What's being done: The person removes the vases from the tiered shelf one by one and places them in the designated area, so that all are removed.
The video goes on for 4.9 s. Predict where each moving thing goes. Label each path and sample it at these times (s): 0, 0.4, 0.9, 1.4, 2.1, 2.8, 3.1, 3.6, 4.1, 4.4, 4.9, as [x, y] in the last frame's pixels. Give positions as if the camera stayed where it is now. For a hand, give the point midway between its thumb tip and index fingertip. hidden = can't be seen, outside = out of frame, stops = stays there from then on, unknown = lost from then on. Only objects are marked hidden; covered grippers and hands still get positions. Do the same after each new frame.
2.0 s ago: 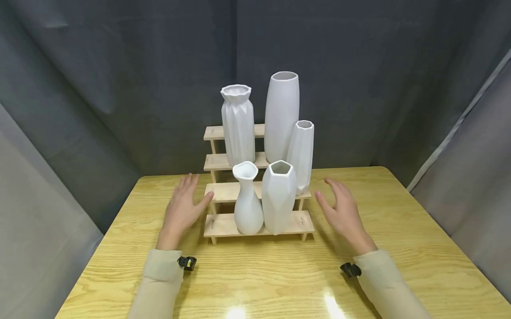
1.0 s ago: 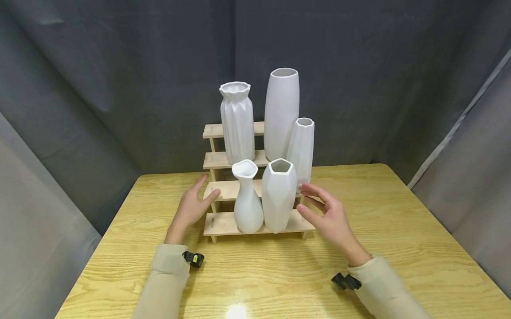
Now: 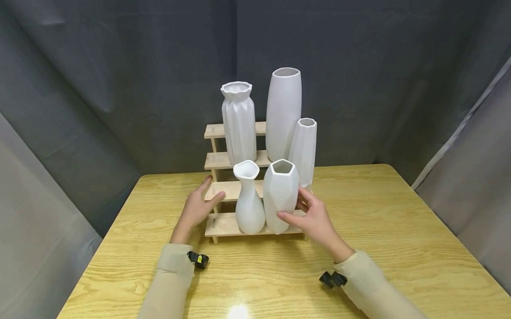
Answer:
white faceted vase with pentagonal mouth: [280, 197] [280, 197] [290, 199] [304, 201] [328, 200] [342, 192] [345, 186] [339, 179] [332, 173] [329, 170] [326, 164]
right hand: [289, 198] [289, 199] [298, 201] [311, 205] [333, 204] [347, 196] [349, 191] [342, 182] [335, 176] [331, 173] [326, 168]

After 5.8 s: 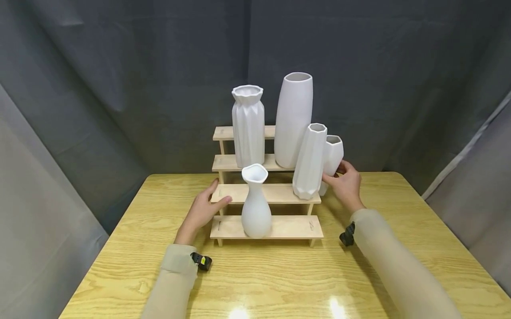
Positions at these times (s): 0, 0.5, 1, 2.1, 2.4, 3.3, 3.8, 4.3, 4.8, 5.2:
right hand: [331, 166] [330, 164] [330, 166] [328, 163] [329, 165] [335, 166] [336, 172] [336, 176] [337, 182] [336, 190]

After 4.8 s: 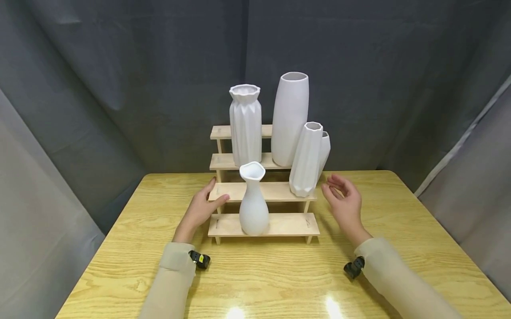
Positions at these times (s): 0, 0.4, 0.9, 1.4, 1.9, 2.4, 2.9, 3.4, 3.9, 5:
right hand: [332, 180] [332, 187] [329, 197] [321, 203] [306, 206] [296, 203] [288, 199] [281, 194] [272, 193] [259, 188]

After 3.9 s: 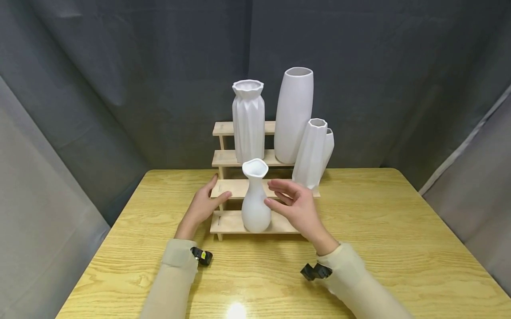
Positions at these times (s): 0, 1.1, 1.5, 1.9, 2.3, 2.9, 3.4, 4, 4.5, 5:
small white bulb vase with flared neck: [256, 200] [255, 200] [257, 201] [259, 204] [265, 214] [280, 224] [294, 230] [314, 234] [326, 235] [336, 235]
right hand: [275, 191] [262, 185] [262, 185] [265, 188] [270, 198] [287, 206] [303, 211] [324, 216] [336, 216] [346, 215]

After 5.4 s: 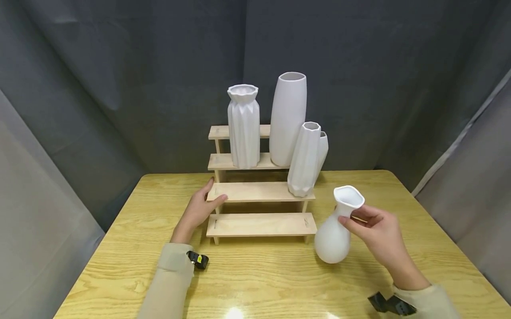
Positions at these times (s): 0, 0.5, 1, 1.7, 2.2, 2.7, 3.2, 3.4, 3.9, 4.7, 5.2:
small white bulb vase with flared neck: [336, 229] [343, 220] [344, 212] [346, 201] [345, 194] [344, 188] [343, 182] [341, 179] [342, 176] [339, 172] [338, 172]
right hand: [347, 210] [353, 201] [353, 195] [355, 185] [354, 178] [353, 171] [352, 166] [350, 164] [350, 160] stops

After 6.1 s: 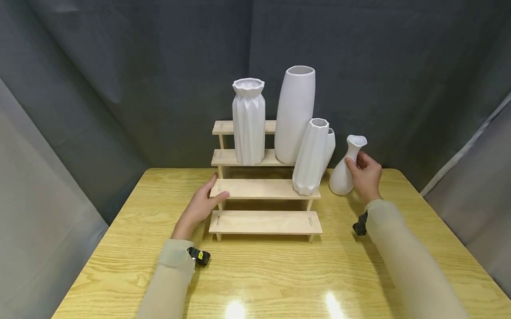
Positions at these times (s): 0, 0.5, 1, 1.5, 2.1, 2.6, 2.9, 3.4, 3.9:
right hand: [355, 155] [354, 151] [354, 150] [358, 154] [360, 159] [361, 165] [358, 169] [355, 175] [352, 182]

